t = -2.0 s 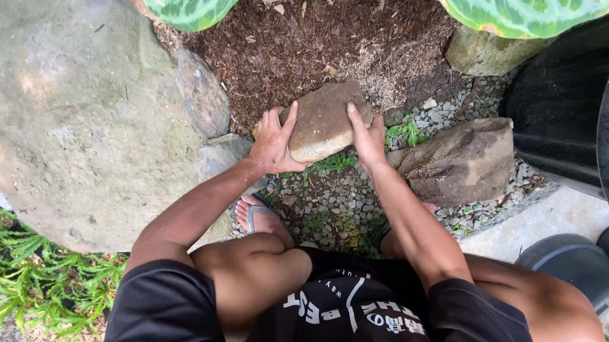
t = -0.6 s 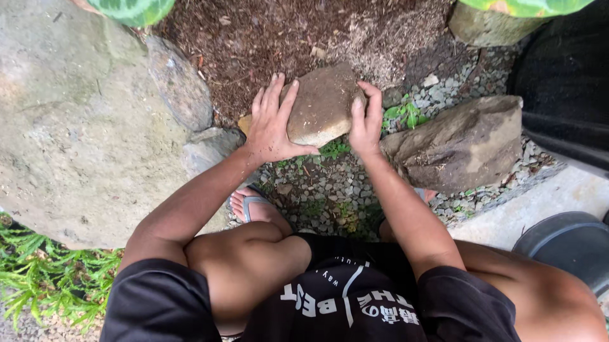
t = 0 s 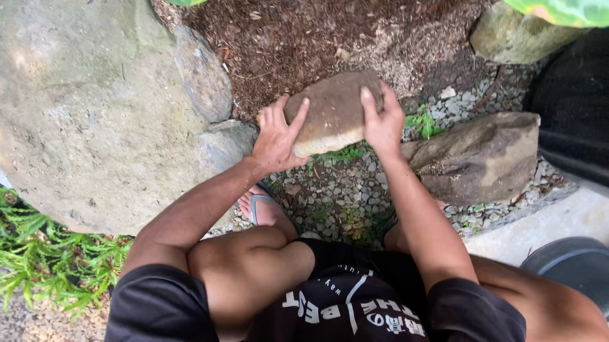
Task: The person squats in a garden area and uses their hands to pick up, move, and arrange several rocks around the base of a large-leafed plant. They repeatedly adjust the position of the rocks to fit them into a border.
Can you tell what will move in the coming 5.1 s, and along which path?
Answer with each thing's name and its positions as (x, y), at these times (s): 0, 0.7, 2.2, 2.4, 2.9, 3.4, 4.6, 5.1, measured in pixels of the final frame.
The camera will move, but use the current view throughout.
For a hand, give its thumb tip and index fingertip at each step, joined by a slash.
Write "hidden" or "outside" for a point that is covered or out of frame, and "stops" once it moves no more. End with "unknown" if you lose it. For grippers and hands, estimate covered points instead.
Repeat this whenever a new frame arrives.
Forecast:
large grey-brown angular rock: (474, 159) (474, 159) (441, 151) (448, 154) (448, 134) (454, 92) (448, 121) (449, 118)
left hand: (311, 157)/(305, 97) (311, 161)/(317, 100) (373, 177)/(368, 156) (394, 151)/(381, 157) (370, 135)/(385, 146) (412, 153)/(401, 152) (420, 77)/(389, 84) (429, 84)/(395, 91)
right hand: (366, 89)/(384, 77) (368, 88)/(384, 76) (501, 172)/(477, 162) (497, 168)/(475, 159) (498, 160)/(493, 173) (468, 98)/(470, 116) (527, 119)/(506, 104) (515, 113)/(493, 106)

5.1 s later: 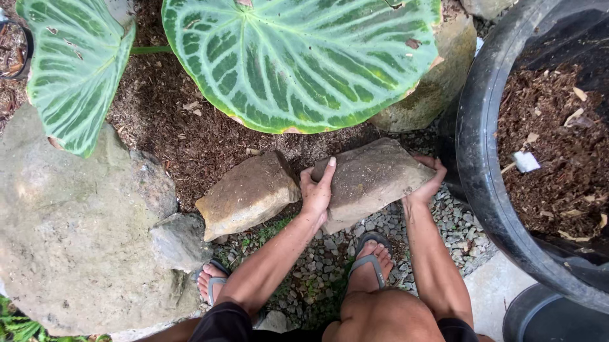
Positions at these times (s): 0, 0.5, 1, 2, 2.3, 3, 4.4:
brown rock with pale yellow edge: (247, 195) (247, 195) (247, 195) (247, 195) (247, 195) (247, 195) (267, 211)
large grey-brown angular rock: (371, 181) (366, 165) (360, 170) (357, 156) (360, 158) (355, 161) (351, 166)
left hand: (333, 161)/(320, 169) (316, 141)/(308, 145) (358, 154)/(360, 133) (369, 188)/(364, 122) (367, 189)/(356, 125) (375, 182)/(375, 118) (301, 184)/(298, 156)
right hand: (442, 162)/(420, 160) (442, 147)/(416, 147) (411, 147)/(392, 153) (412, 130)/(392, 133) (410, 165)/(412, 153) (404, 153)/(405, 145) (396, 153)/(412, 137)

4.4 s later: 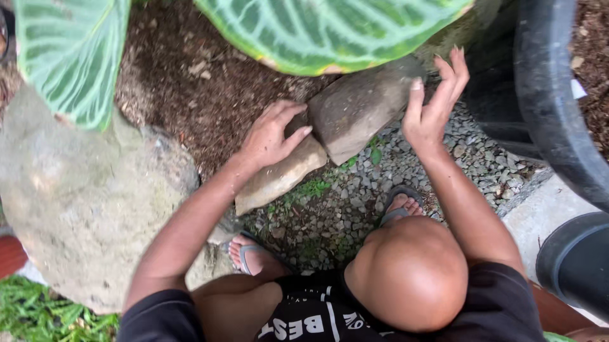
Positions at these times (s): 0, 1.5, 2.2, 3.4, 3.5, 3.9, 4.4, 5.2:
brown rock with pale yellow edge: (281, 166) (273, 172) (271, 172) (258, 158) stops
large grey-brown angular rock: (362, 107) (362, 107) (362, 107) (361, 111) (363, 107) (341, 139) (356, 112) (352, 102)
left hand: (312, 133)/(303, 103) (305, 166)/(297, 113) (303, 165)/(294, 114) (386, 123)/(384, 56) (381, 122)/(381, 64) (377, 116)/(367, 78) (365, 125)/(346, 80) (307, 117)/(300, 93)
right hand: (415, 80)/(431, 59) (322, 150)/(307, 151) (327, 147)/(310, 146) (424, 82)/(404, 70) (419, 82)/(400, 75) (397, 85)/(393, 74) (342, 151)/(360, 143) (347, 142)/(366, 133)

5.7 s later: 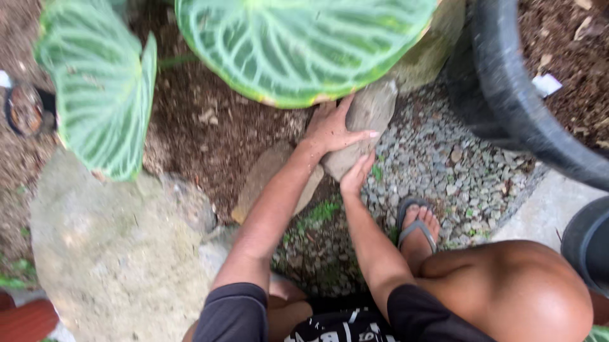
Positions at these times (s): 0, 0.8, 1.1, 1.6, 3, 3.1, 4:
large grey-brown angular rock: (360, 126) (363, 124) (351, 125) (335, 131) (339, 128) stops
left hand: (376, 138)/(352, 87) (378, 127)/(353, 88) (299, 103)/(294, 98) (309, 105)/(311, 95) (291, 102)/(296, 86) (289, 108)/(295, 91) (219, 157)/(216, 145)
right hand: (366, 156)/(374, 148) (365, 155)/(370, 145) (364, 153)/(371, 146) (369, 98)/(382, 85) (358, 58)/(363, 38) (340, 73)/(344, 47) (299, 128)/(289, 122)

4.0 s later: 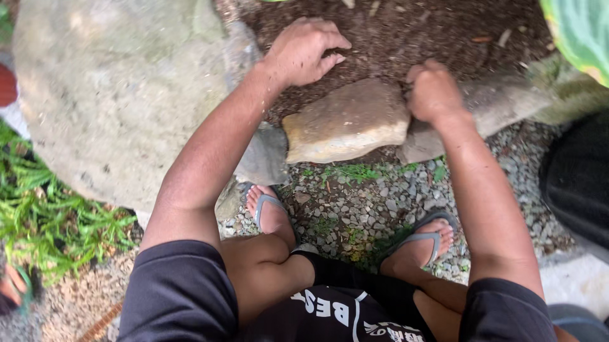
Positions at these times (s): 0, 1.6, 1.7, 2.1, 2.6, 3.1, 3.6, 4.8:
right hand: (415, 94)/(410, 80) (306, 131)/(304, 106) (305, 126)/(304, 102) (294, 127)/(292, 112) (301, 211)/(295, 209) (316, 222)/(303, 209) (444, 153)/(440, 135) (452, 211)/(466, 205)

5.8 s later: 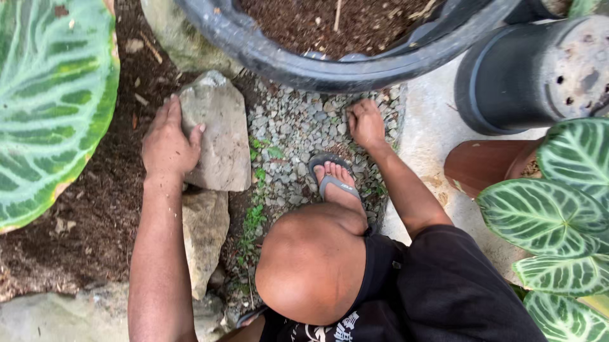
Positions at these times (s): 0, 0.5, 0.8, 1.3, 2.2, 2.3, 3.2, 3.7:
left hand: (202, 126)/(171, 95) (208, 119)/(179, 68) (204, 117)/(172, 71) (207, 102)/(179, 88) (173, 60)/(159, 43) (166, 66)/(168, 59) (208, 233)/(189, 214) outside
right hand: (350, 114)/(349, 110) (415, 156)/(410, 146) (385, 164)/(387, 152) (292, 114)/(291, 104) (191, 89)/(194, 92) (185, 85)/(188, 88) (164, 124)/(154, 112) (177, 277)/(166, 269)

